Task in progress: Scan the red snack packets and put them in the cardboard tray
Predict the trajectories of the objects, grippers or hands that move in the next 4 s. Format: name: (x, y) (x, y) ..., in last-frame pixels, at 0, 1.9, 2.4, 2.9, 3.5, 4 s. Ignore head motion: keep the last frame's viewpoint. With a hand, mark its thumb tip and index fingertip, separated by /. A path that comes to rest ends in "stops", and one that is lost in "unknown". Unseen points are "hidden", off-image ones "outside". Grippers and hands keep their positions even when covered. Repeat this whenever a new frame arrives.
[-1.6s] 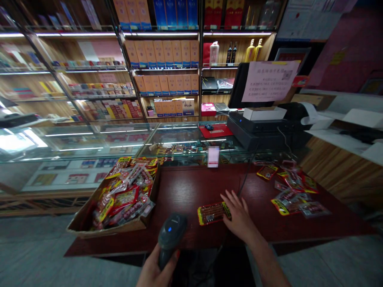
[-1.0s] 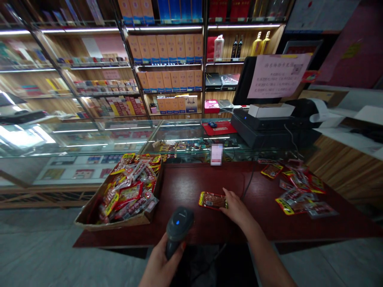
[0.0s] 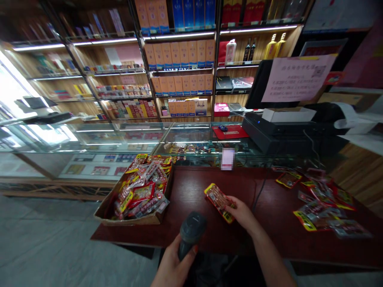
red snack packet with yellow ends: (288, 179) (242, 197) (243, 200) (243, 201) (220, 215) (216, 206)
right hand: (223, 205)/(221, 197) (246, 189)/(242, 181) (241, 199)/(244, 193) (240, 202)/(246, 195) (218, 208)/(211, 197) (215, 197)/(207, 190)

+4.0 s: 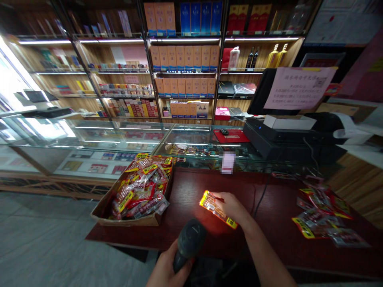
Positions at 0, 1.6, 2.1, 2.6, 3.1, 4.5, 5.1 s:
black handheld barcode scanner: (191, 239) hidden hidden (181, 237) (186, 236) (175, 241) (181, 237)
small clear red snack packet: (282, 175) (277, 186) (266, 176) (222, 204) (212, 197) (193, 196) (195, 196)
right hand: (216, 201)/(208, 193) (264, 177)/(277, 177) (244, 181)/(252, 184) (228, 203)/(227, 191) (216, 207)/(213, 199) (206, 204)/(204, 196) (207, 204)/(204, 197)

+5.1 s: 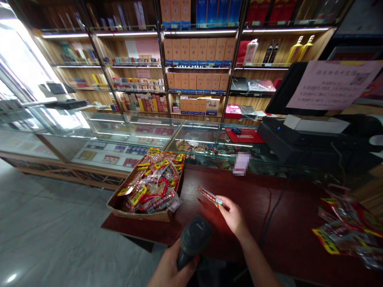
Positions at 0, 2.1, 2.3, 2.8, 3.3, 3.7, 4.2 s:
black handheld barcode scanner: (196, 237) (205, 235) (204, 237) (197, 237) stops
small clear red snack packet: hidden hidden (277, 202) (272, 204) (242, 199) (218, 209) (224, 204)
left hand: (195, 259)/(200, 253) (210, 254)/(209, 242) (208, 255)/(208, 243) (202, 255)/(200, 245) (202, 253)/(199, 247) (202, 253)/(201, 243) (202, 253)/(200, 244)
right hand: (219, 205)/(216, 197) (280, 196)/(291, 196) (252, 200)/(257, 194) (270, 213)/(272, 210) (245, 204)/(238, 197) (231, 216)/(222, 204) (228, 213)/(228, 206)

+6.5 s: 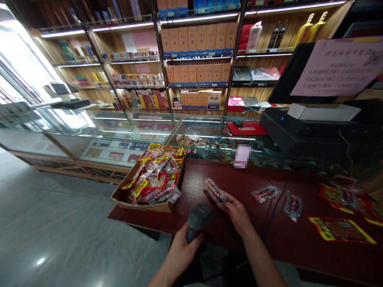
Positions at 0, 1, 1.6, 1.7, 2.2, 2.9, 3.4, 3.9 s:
black handheld barcode scanner: hidden (191, 213) (191, 211) (191, 211) (195, 211) (218, 213) (219, 209) (200, 206)
small clear red snack packet: (266, 193) (270, 191) (223, 204) (225, 204) (221, 198) (224, 196) (223, 197) (221, 180)
right hand: (221, 200)/(218, 191) (245, 188)/(249, 182) (229, 201)/(230, 187) (233, 208)/(233, 193) (230, 202)/(228, 195) (234, 202)/(230, 193) (234, 204)/(229, 193) (234, 186)/(232, 180)

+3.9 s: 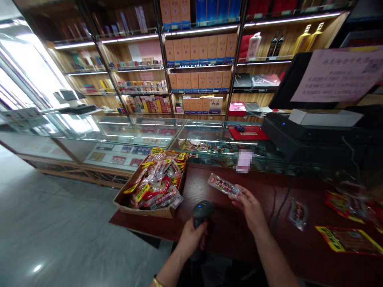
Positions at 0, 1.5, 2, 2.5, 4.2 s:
black handheld barcode scanner: (202, 212) (203, 213) (204, 213) (220, 223) hidden
small clear red snack packet: (298, 214) (254, 200) (232, 201) (229, 204) hidden
left hand: (210, 222)/(207, 224) (210, 223)/(205, 226) (211, 224)/(207, 227) (221, 243)/(223, 234) unknown
right hand: (236, 192)/(235, 186) (251, 206)/(259, 197) (235, 211)/(240, 202) (233, 213)/(233, 200) (164, 200)/(162, 185)

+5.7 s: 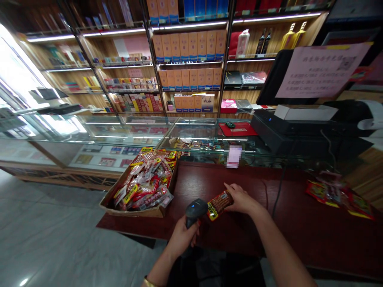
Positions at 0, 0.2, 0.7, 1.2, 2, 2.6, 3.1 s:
black handheld barcode scanner: (196, 210) (197, 210) (203, 214) (207, 215) (205, 212) (198, 210) (193, 208)
red snack packet with yellow ends: (220, 203) (217, 201) (218, 201) (217, 198) (220, 198) (122, 192) (123, 198)
left hand: (202, 220)/(197, 223) (202, 219)/(198, 223) (208, 227)/(205, 230) (208, 232)/(209, 229) (207, 228)/(206, 224) unknown
right hand: (227, 210)/(223, 185) (226, 207)/(224, 191) (227, 208)/(226, 196) (224, 210)/(225, 201) (226, 205)/(226, 200) (125, 192)/(127, 184) (242, 171)/(247, 168)

